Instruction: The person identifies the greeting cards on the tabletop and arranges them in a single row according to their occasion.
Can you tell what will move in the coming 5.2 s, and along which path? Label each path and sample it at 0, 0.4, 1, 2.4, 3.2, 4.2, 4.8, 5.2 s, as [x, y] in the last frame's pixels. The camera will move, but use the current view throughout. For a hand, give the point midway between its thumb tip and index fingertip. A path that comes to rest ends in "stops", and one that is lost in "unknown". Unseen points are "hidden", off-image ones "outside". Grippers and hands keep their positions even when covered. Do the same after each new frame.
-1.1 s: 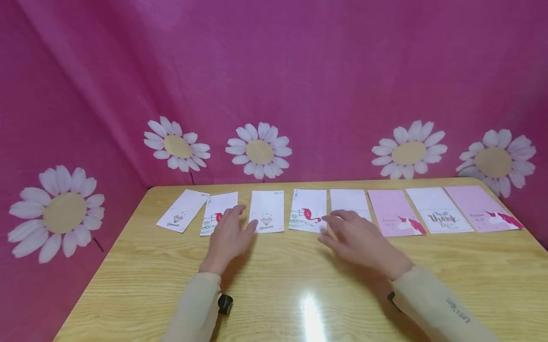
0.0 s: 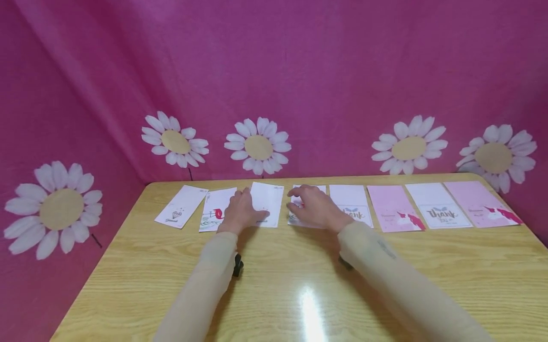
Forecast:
white diamond greeting card: [265, 204] [265, 201] [266, 200] [233, 239] [208, 249] [177, 266] [157, 269] [145, 269]
left hand: [263, 199] [254, 193] [252, 196] [220, 230] [198, 240] [172, 256] [152, 260] [139, 262]
right hand: [291, 199] [291, 193] [284, 186] [254, 217] [229, 246] [202, 270] [184, 279] [175, 286]

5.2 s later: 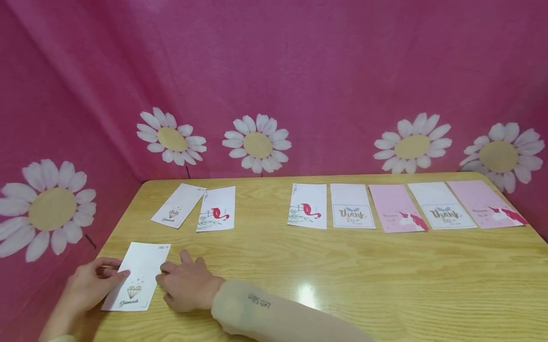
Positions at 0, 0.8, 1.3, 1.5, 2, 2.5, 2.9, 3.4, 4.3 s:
white diamond greeting card: [138, 275] [136, 274] [137, 271] [142, 263] stops
white diamond greeting card: [179, 205] [179, 205] [179, 205] [179, 205] [179, 205] [181, 204] [182, 203] [181, 195] [219, 192]
left hand: [135, 263] [134, 263] [133, 261] [135, 249] [168, 214] [177, 211] [175, 210] [174, 199] [208, 199]
right hand: [172, 288] [168, 288] [166, 286] [172, 272] [198, 218] [210, 207] [214, 205] [221, 198] [248, 185]

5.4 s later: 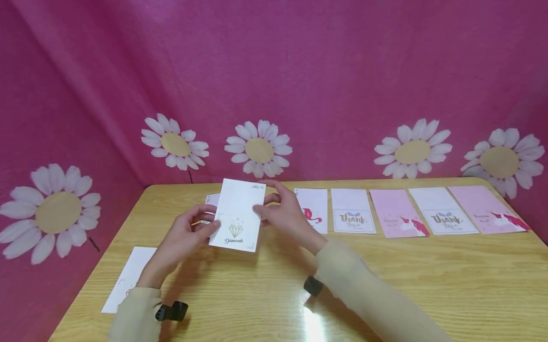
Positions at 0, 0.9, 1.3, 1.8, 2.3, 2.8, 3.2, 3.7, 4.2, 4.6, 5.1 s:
white diamond greeting card: [238, 215] [224, 237] [213, 241] [198, 254] [189, 264] [184, 268] [184, 276] [180, 278] [175, 278] stops
left hand: [225, 215] [211, 226] [202, 229] [190, 242] [185, 252] [180, 255] [173, 256] [168, 261] stops
right hand: [259, 193] [249, 218] [240, 230] [224, 240] [216, 244] [209, 255] [205, 263] [202, 267] [199, 269] stops

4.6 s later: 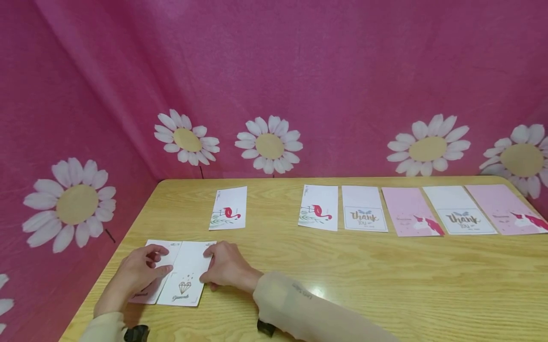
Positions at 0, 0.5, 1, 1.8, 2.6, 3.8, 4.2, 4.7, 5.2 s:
white flamingo greeting card: [229, 208] [229, 208] [229, 208] [229, 208] [234, 204] [267, 200] [280, 208] [290, 222] [293, 233]
left hand: [178, 255] [178, 256] [178, 255] [192, 230] [219, 208] [248, 203] [258, 211] [266, 216] [270, 227]
right hand: [210, 264] [210, 266] [211, 261] [248, 225] [249, 217] [279, 196] [289, 198] [298, 208] [301, 217]

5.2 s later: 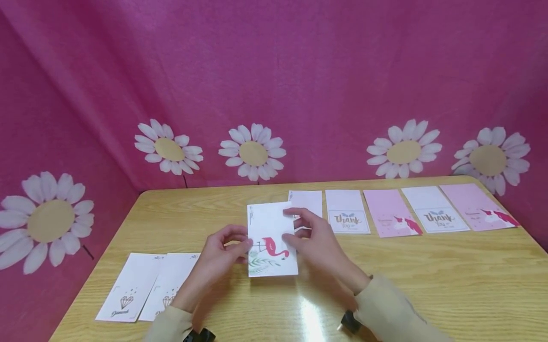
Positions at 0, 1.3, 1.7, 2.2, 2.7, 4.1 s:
white flamingo greeting card: [271, 239] [242, 260] [235, 264] [234, 276] [228, 280] [221, 281]
left hand: [256, 234] [229, 250] [223, 255] [224, 266] [217, 269] [216, 275]
right hand: [286, 222] [264, 239] [257, 243] [255, 252] [244, 268] [237, 283]

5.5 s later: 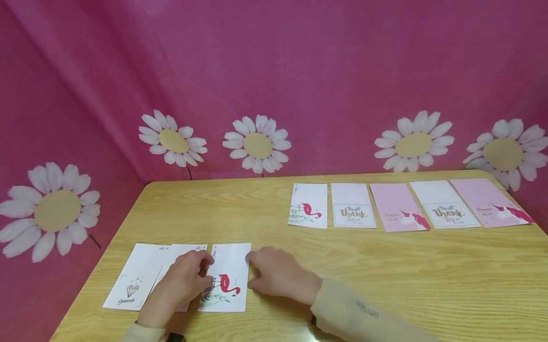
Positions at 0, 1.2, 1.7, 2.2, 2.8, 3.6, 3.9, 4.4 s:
left hand: [220, 267] [269, 224] [286, 203] [296, 195] [296, 199] [295, 198] [297, 198] [299, 191]
right hand: [257, 275] [306, 233] [322, 216] [324, 199] stops

